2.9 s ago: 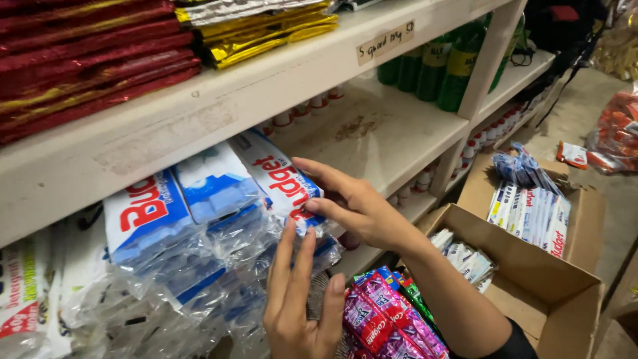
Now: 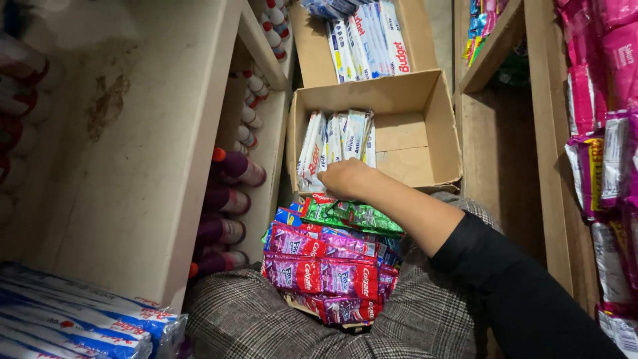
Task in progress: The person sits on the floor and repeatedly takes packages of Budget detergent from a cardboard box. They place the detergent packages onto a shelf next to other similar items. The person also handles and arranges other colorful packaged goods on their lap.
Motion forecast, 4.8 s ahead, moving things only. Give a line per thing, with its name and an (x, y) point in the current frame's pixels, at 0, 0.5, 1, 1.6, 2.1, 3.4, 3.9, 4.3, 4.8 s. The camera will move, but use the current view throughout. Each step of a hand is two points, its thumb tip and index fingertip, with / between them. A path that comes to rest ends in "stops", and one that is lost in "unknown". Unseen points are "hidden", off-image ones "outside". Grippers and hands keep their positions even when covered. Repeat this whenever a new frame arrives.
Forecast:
bunch of blue Budget detergent bars: (377, 40) (377, 40) (377, 40) (377, 40) (379, 43) (374, 38) (372, 39) (335, 108) (301, 208)
right hand: (333, 191)/(330, 182) (335, 184)/(335, 175) (388, 103)/(386, 98) (394, 79)/(392, 74) (398, 91)/(394, 82) (378, 77)/(385, 80) (373, 73)/(387, 74) (341, 147)/(354, 138) (296, 164)/(300, 130)

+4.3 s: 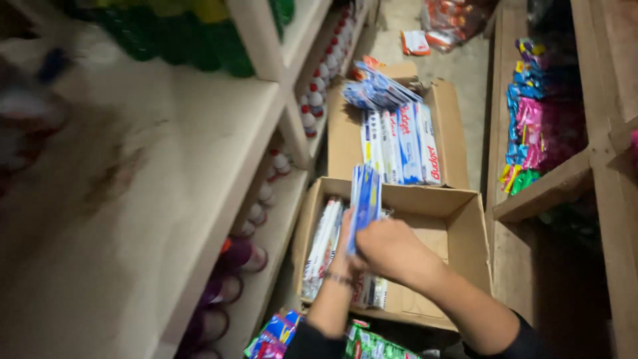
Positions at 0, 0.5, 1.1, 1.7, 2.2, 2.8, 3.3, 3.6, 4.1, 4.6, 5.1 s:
bunch of blue Budget detergent bars: (365, 207) (306, 355) outside outside outside outside outside (380, 286) outside (249, 348) (247, 349)
left hand: (356, 211)/(380, 220) outside/(320, 328) outside outside outside outside outside outside outside/(173, 327) outside/(195, 318) outside/(217, 319)
right hand: (362, 253)/(379, 244) (308, 282)/(321, 235) (369, 312)/(315, 303) (359, 306)/(349, 287) (378, 288)/(367, 278) (370, 290)/(362, 270) (422, 298)/(410, 274) (474, 257)/(455, 247) outside/(379, 318) (355, 311)/(334, 320) (350, 313)/(333, 321)

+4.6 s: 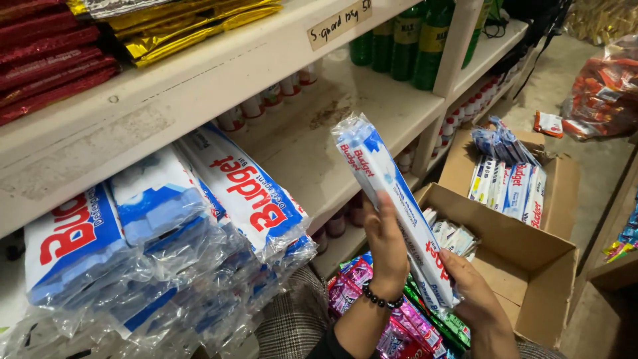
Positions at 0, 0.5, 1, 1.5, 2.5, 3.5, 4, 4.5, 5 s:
bunch of blue Budget detergent bars: (398, 214) (391, 219) (397, 236) (395, 237) (319, 156) (224, 160) (231, 169) (254, 185) (254, 185)
left hand: (386, 197)/(382, 181) (369, 202)/(386, 191) (365, 206)/(383, 196) (359, 209)/(379, 198) (381, 216)/(305, 155) (266, 219)/(254, 184) (266, 235)/(265, 213) (283, 296)/(272, 285) (416, 287)/(417, 273)
right hand: (445, 253)/(423, 258) (438, 256)/(418, 262) (442, 269)/(424, 267) (433, 265)/(418, 275) (355, 148)/(337, 135) (266, 148)/(252, 142) (281, 174)/(258, 143) (346, 165)/(289, 148) (385, 283)/(380, 271)

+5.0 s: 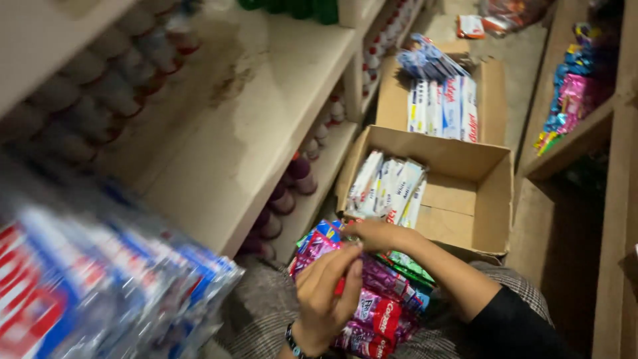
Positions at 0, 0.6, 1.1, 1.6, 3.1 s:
left hand: (359, 261)/(356, 248) (394, 195)/(396, 190) (438, 151)/(438, 150) (449, 146)/(451, 146) (451, 151)/(448, 149)
right hand: (345, 246)/(339, 234) (412, 193)/(414, 186) (461, 145)/(461, 139) (451, 149)/(451, 143) (447, 146)/(452, 142)

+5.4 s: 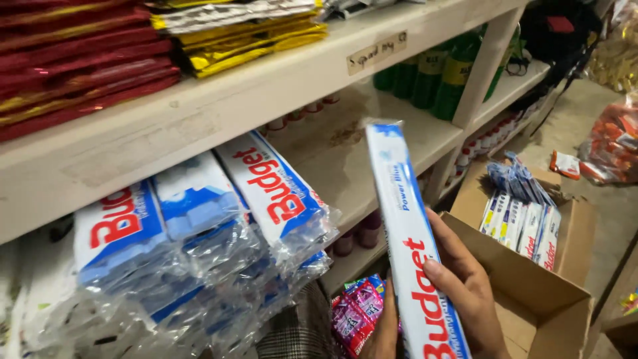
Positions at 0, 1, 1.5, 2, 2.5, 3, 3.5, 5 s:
bunch of blue Budget detergent bars: (414, 249) (264, 183) (249, 175) (277, 201) (277, 201) hidden hidden hidden
white Budget detergent bar: (548, 237) (548, 237) (548, 237) (548, 237) (548, 237) (548, 237) (548, 237) (542, 223)
left hand: outside/(409, 325) (298, 241)/(263, 189) (265, 244)/(257, 200) (308, 278)/(291, 245) (439, 296)/(444, 281) (463, 268)/(462, 266) (513, 254)/(511, 251) (519, 266)/(525, 262)
right hand: (428, 268)/(430, 217) (330, 204)/(316, 164) (298, 192)/(286, 170) (329, 223)/(323, 172) (406, 243)/(402, 236) (552, 266)/(543, 263) (562, 277)/(558, 272) (552, 251)/(551, 256)

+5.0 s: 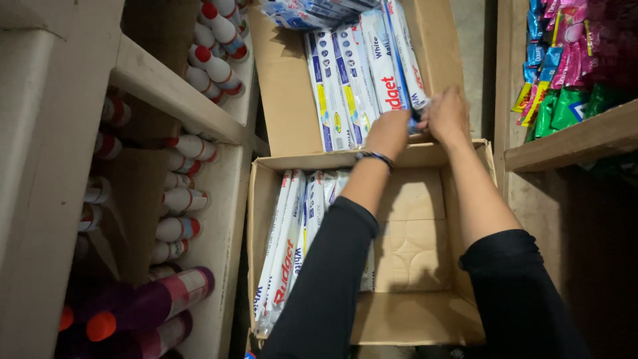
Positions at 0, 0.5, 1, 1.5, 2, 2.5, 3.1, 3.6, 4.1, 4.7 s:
white Budget detergent bar: (407, 55) (410, 62) (411, 62) (411, 64) (415, 67) (414, 70) (411, 65) (411, 65) hidden hidden
blue Budget detergent bar: (398, 65) (398, 65) (398, 65) (400, 70) (404, 74) (406, 79) (404, 74) (394, 69) (410, 66) (402, 77)
left hand: (406, 137)/(412, 122) (427, 147)/(424, 136) (434, 150)/(427, 139) (433, 141)/(422, 120) (433, 142)/(411, 142) (411, 137)/(409, 122) (408, 134)/(407, 128) (385, 104)/(400, 112) (374, 94)/(401, 99) (405, 133)/(403, 132)
right hand: (435, 93)/(437, 100) (440, 99)/(442, 104) (441, 98)/(443, 102) (441, 95)/(443, 100) (449, 93)/(450, 97) (423, 131)/(421, 122) (424, 127)/(425, 123) (396, 113)/(401, 117) (402, 107)/(431, 79) (419, 118)/(414, 111)

